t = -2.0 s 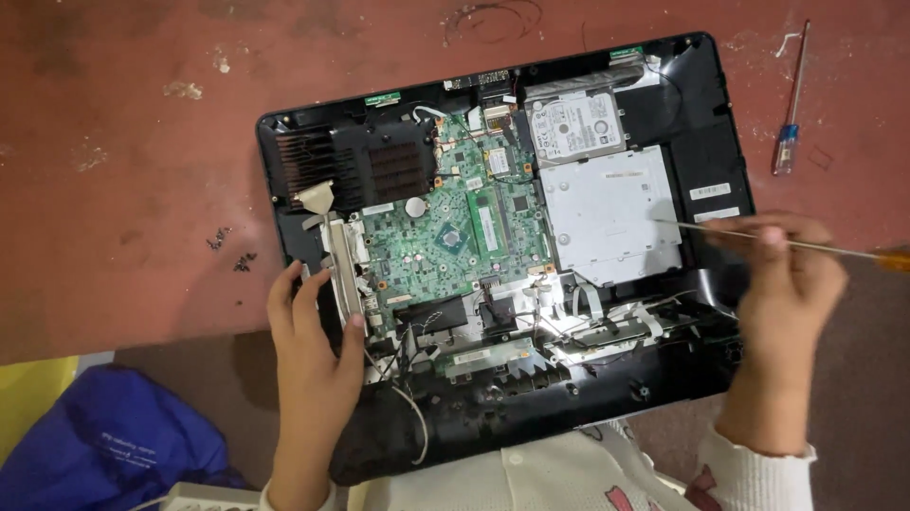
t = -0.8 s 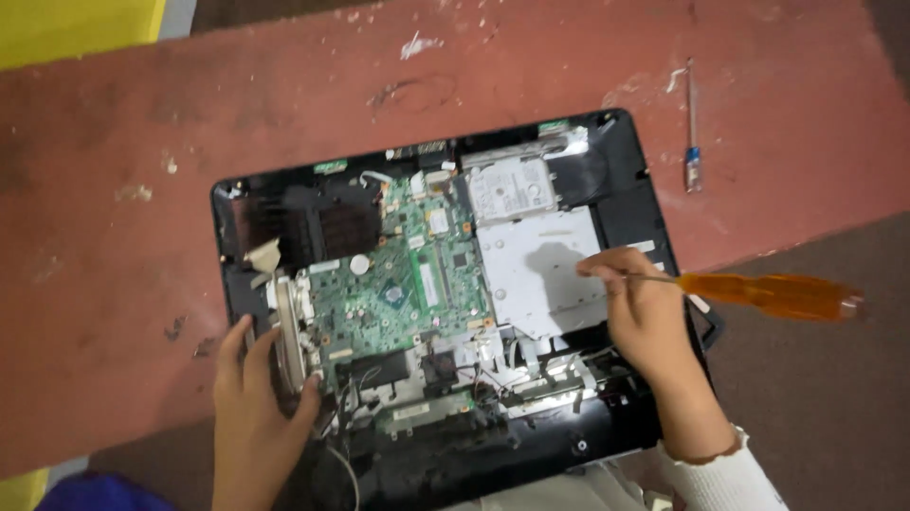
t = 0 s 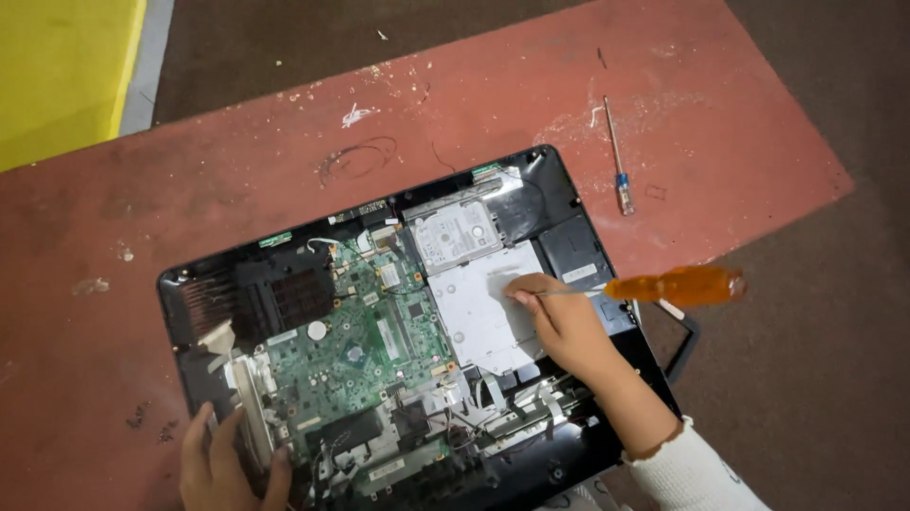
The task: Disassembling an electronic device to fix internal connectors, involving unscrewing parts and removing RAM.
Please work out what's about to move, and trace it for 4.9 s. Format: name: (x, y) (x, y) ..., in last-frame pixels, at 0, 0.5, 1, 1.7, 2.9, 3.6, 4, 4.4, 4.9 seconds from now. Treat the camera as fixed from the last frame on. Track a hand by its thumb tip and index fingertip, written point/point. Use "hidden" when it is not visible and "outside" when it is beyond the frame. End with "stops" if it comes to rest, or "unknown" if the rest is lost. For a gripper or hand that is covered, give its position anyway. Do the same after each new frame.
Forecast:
long orange-handled screwdriver: (619, 288) (631, 274) (629, 263) (629, 259) (631, 269) stops
left hand: (281, 458)/(235, 419) (281, 452)/(224, 408) (353, 315)/(371, 283) (350, 275)/(364, 262) (355, 250)/(357, 261) (354, 256)/(360, 266) (350, 264)/(356, 255) (375, 294)/(386, 293) (387, 292)/(377, 293)

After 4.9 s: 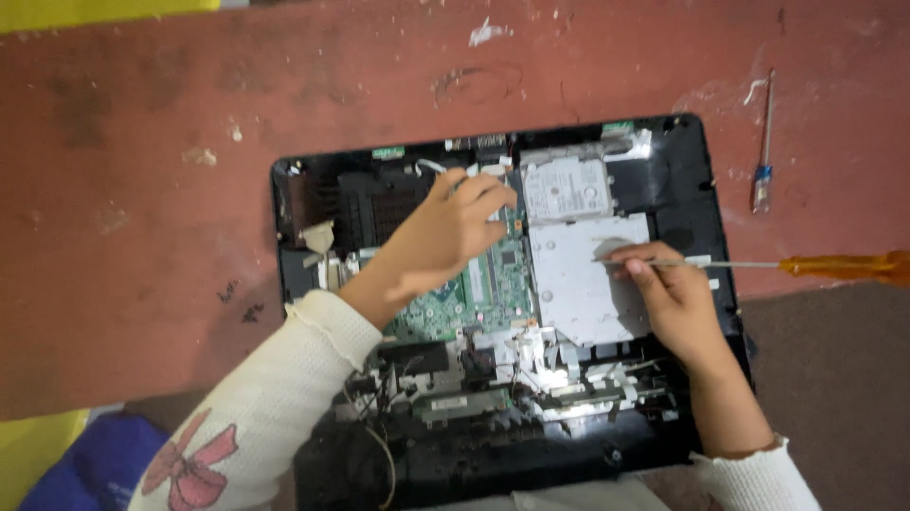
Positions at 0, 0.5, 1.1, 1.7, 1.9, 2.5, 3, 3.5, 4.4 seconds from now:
long orange-handled screwdriver: (779, 265) (776, 272) (774, 271) (770, 273) (768, 269) (632, 156) (588, 171) (565, 204) (520, 209)
left hand: (491, 235)/(484, 233) (491, 241)/(479, 233) (481, 212)/(472, 227) (500, 356)/(515, 338) (529, 360)/(519, 371) (474, 240)/(474, 196) (481, 266)/(472, 189) (492, 254)/(492, 170) (500, 227)/(497, 137)
right hand: (631, 263)/(611, 263) (628, 269)/(606, 270) (629, 269)/(606, 268) (626, 276)/(609, 271) (627, 273)/(610, 271) (508, 203)/(498, 210) (490, 225)/(489, 239) (494, 231)/(490, 244) (508, 251)/(493, 244)

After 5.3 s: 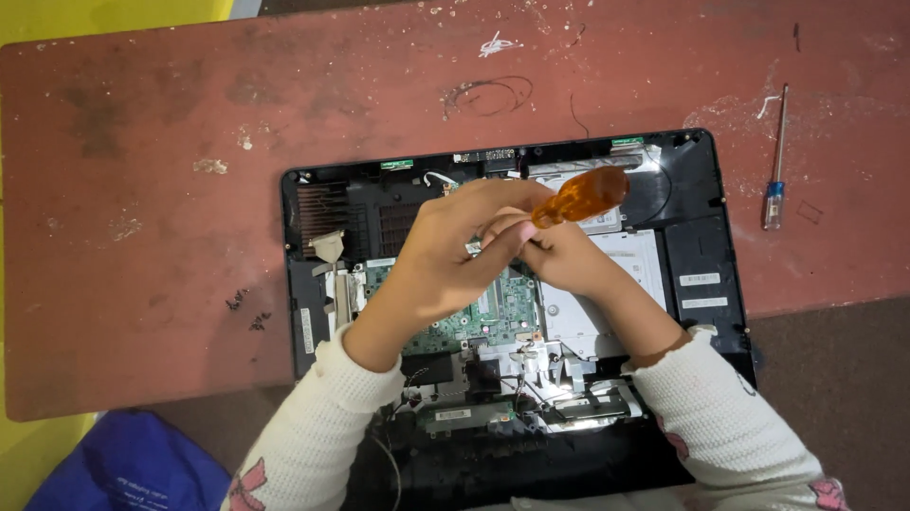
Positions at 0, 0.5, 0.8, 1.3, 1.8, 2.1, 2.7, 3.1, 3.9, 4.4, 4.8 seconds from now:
long orange-handled screwdriver: (543, 216) (518, 270) (520, 191) (531, 219) (547, 202) (536, 212) (526, 202) (567, 205) (536, 188) (548, 210) (521, 192)
left hand: (529, 233)/(546, 188) (549, 246)/(556, 231) (537, 237)/(540, 222) (530, 232)/(515, 218) (527, 220)/(530, 203) (531, 225)/(518, 215) (518, 225)/(518, 208) (532, 236)/(544, 229) (514, 221)/(519, 211) (529, 235)/(531, 215) (516, 229)/(507, 213)
right hand: (513, 250)/(490, 247) (511, 242)/(504, 245) (500, 239)/(502, 246) (501, 251)/(499, 245) (500, 251)/(506, 259) (513, 247)/(517, 252) (494, 252)/(508, 260) (510, 240)/(513, 254) (501, 239)/(498, 249) (498, 217)/(494, 258) (496, 247)/(504, 244)

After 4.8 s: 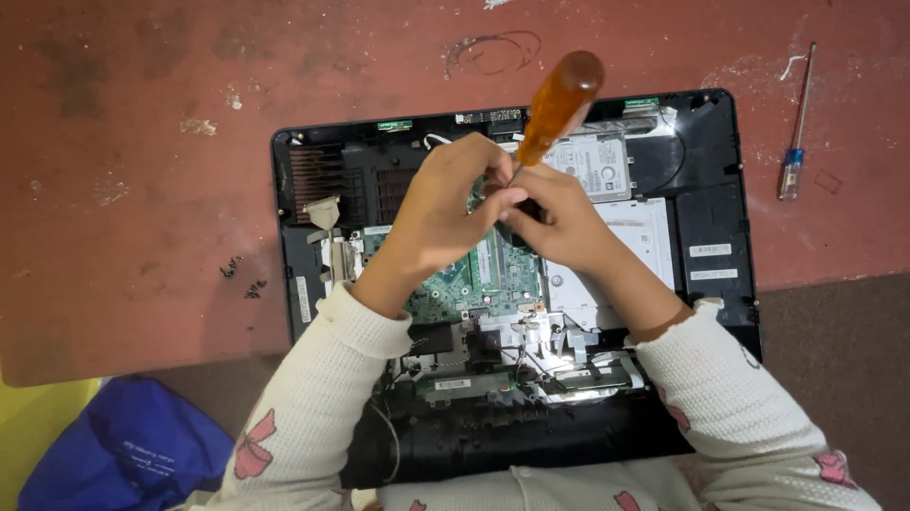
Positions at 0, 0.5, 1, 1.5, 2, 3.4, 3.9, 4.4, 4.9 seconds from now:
long orange-handled screwdriver: (528, 155) (595, 97) (667, 72) (670, 68) (636, 97) (591, 147) (602, 140) (653, 109) (657, 63)
opened black computer chassis: (518, 284) (518, 284) (518, 284) (518, 284) (518, 284) (518, 284) (518, 284) (491, 269) (536, 271)
tiny screw: hidden hidden (502, 186) (366, 177) (55, 156) hidden hidden hidden hidden
left hand: (522, 194)/(512, 176) (510, 181)/(502, 156) (495, 184)/(500, 178) (504, 192)/(502, 187) (72, 210)/(58, 177) (184, 298)/(179, 277) (143, 330)/(118, 315) (278, 334)/(231, 295) (350, 354)/(301, 299)
right hand: (500, 215)/(508, 211) (508, 197)/(505, 184) (536, 168)/(532, 162) (540, 158)/(538, 151) (520, 185)/(515, 178) (527, 189)/(529, 179) (533, 186)/(535, 174) (522, 180)/(525, 172) (539, 168)/(536, 161)

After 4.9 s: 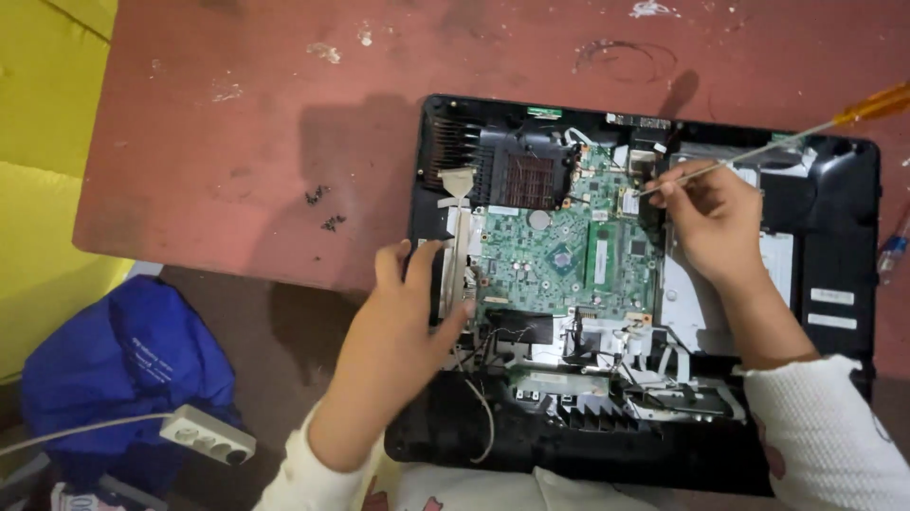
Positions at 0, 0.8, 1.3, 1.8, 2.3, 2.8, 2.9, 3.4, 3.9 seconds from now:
long orange-handled screwdriver: (832, 122) (813, 140) (809, 142) (812, 140) (812, 137) (770, 175) (756, 178) (724, 182) (737, 183)
silver coin cell battery: (539, 220) (539, 220) (531, 219) (531, 218) (534, 212) (337, 199) (296, 222) (233, 247) (245, 246)
opened black computer chassis: (633, 284) (600, 286) stops
left hand: (466, 309)/(435, 243) (529, 223)/(531, 200) (529, 217)/(531, 188) (526, 222)/(530, 195) (532, 215)/(530, 195) (333, 213)/(312, 187) (289, 236)/(267, 211) (219, 265)/(197, 243) (210, 296)/(163, 245)
right hand: (667, 189)/(669, 181) (652, 199)/(653, 190) (648, 199)/(654, 190) (653, 200)/(657, 191) (655, 195)/(660, 187) (666, 205)/(674, 197) (672, 204)/(678, 196) (682, 199)/(688, 187) (714, 192)/(714, 188)

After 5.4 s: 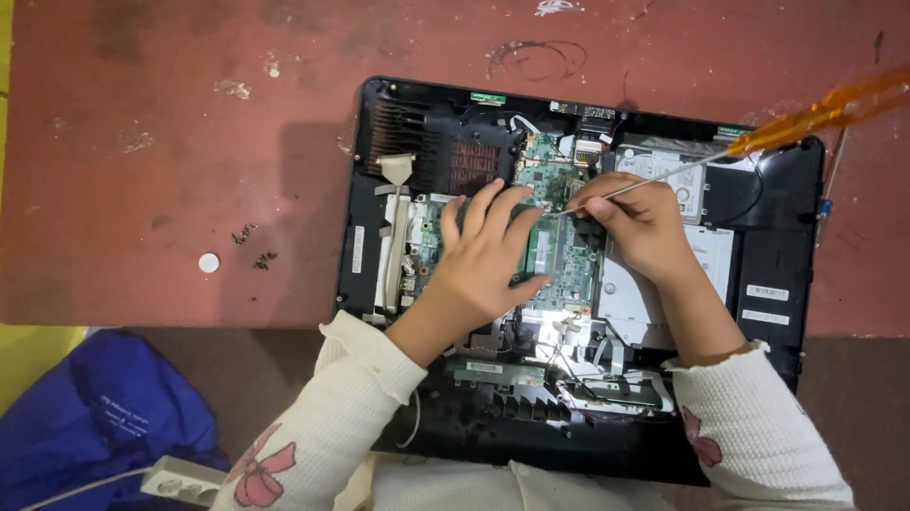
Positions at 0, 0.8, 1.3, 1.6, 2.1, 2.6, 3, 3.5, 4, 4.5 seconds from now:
long orange-handled screwdriver: (732, 150) (707, 180) (726, 163) (725, 162) (725, 158) (650, 181) (644, 180) (623, 175) (730, 210) (709, 203)
left hand: (544, 276)/(539, 212) (510, 264)/(524, 280) (538, 258)/(534, 281) (521, 265)/(542, 262) (517, 280)/(535, 205) (517, 276)/(536, 209) (516, 280)/(537, 208) (519, 274)/(542, 208) (520, 286)/(537, 202) (526, 283)/(539, 208)
right hand: (587, 199)/(576, 211) (574, 206)/(567, 211) (581, 194)/(574, 206) (584, 197)/(574, 207) (582, 222)/(570, 231) (552, 262)/(543, 264) (551, 263)/(542, 267) (548, 271)/(545, 275) (578, 211)/(562, 218) (576, 207)/(566, 222)

